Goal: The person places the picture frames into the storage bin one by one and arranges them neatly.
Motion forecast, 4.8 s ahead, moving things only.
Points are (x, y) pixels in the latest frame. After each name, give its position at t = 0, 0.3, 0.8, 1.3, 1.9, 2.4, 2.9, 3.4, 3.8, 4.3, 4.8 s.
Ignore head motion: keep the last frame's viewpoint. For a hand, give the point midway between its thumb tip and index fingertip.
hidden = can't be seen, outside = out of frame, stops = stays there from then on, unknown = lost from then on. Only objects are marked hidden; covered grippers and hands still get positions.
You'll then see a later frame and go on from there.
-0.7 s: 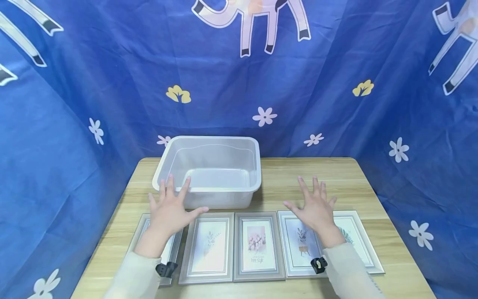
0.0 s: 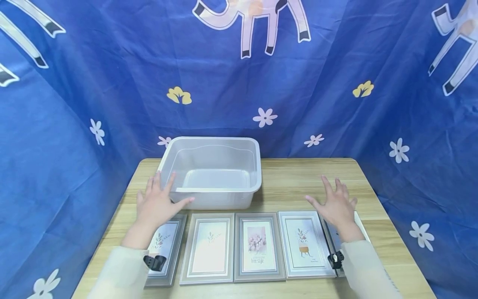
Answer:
picture frame with green leaf print: (342, 241) (342, 241) (342, 241) (342, 241) (342, 241) (342, 241) (342, 241) (347, 240) (348, 240) (352, 240) (358, 238)
left hand: (169, 184) (161, 181) (151, 177) (149, 177) (147, 177) (144, 179) stops
right hand: (304, 185) (314, 185) (326, 187) (339, 192) (348, 207) (348, 213) (345, 214) (347, 215) (348, 215) (351, 213) (357, 208)

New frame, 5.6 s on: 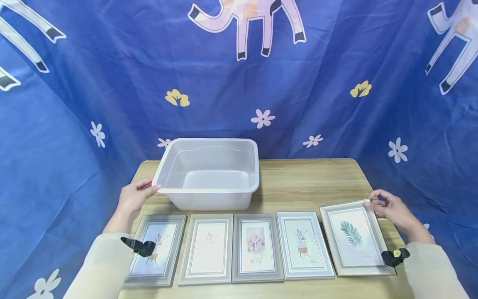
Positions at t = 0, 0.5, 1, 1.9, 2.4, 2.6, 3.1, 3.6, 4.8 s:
picture frame with green leaf print: (354, 237) (356, 219) (344, 202) (309, 161) (294, 140) (285, 134) (268, 131) (256, 139) (249, 155)
right hand: (357, 202) (362, 188) (352, 173) (324, 147) (307, 134) (298, 129) (276, 129) (259, 138) (243, 154)

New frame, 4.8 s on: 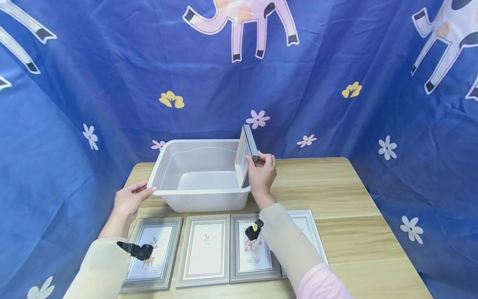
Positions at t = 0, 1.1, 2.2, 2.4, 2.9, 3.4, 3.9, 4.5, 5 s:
picture frame with green leaf print: (245, 155) (246, 163) stops
right hand: (239, 154) (235, 165) (236, 176) (236, 175) (237, 175) (244, 184) (258, 191) (275, 198) (288, 203)

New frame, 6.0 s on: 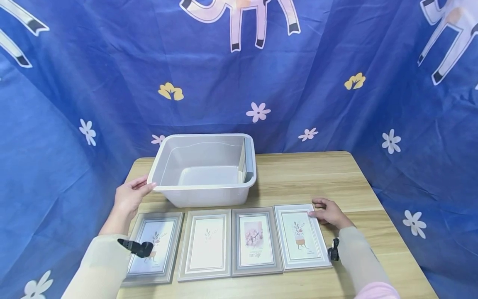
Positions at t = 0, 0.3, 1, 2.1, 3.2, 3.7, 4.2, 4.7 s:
white picture frame with vase print: (301, 236) (301, 236) (301, 236) (302, 233) (308, 205) (309, 186) (305, 160) (293, 136)
right hand: (299, 209) (298, 211) (299, 211) (300, 201) (314, 178) (319, 167) (319, 151) (310, 135)

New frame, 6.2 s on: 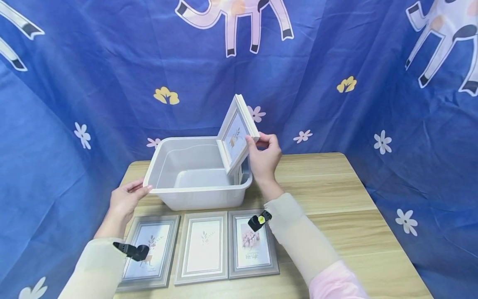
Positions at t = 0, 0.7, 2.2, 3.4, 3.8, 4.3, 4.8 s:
white picture frame with vase print: (237, 135) (230, 151) (235, 161) stops
right hand: (240, 135) (226, 153) (222, 172) (224, 174) (224, 175) (227, 175) (236, 185)

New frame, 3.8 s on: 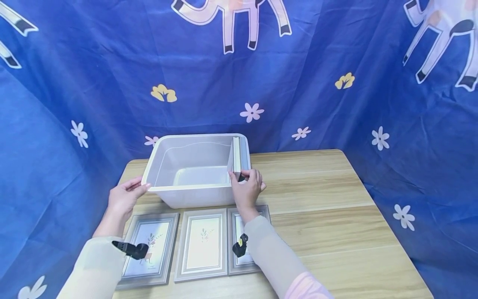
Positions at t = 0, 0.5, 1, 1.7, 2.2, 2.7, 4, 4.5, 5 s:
right hand: (223, 172) (225, 173) (234, 183) (252, 194) (258, 202) (254, 208) (253, 211) (253, 208) (254, 204)

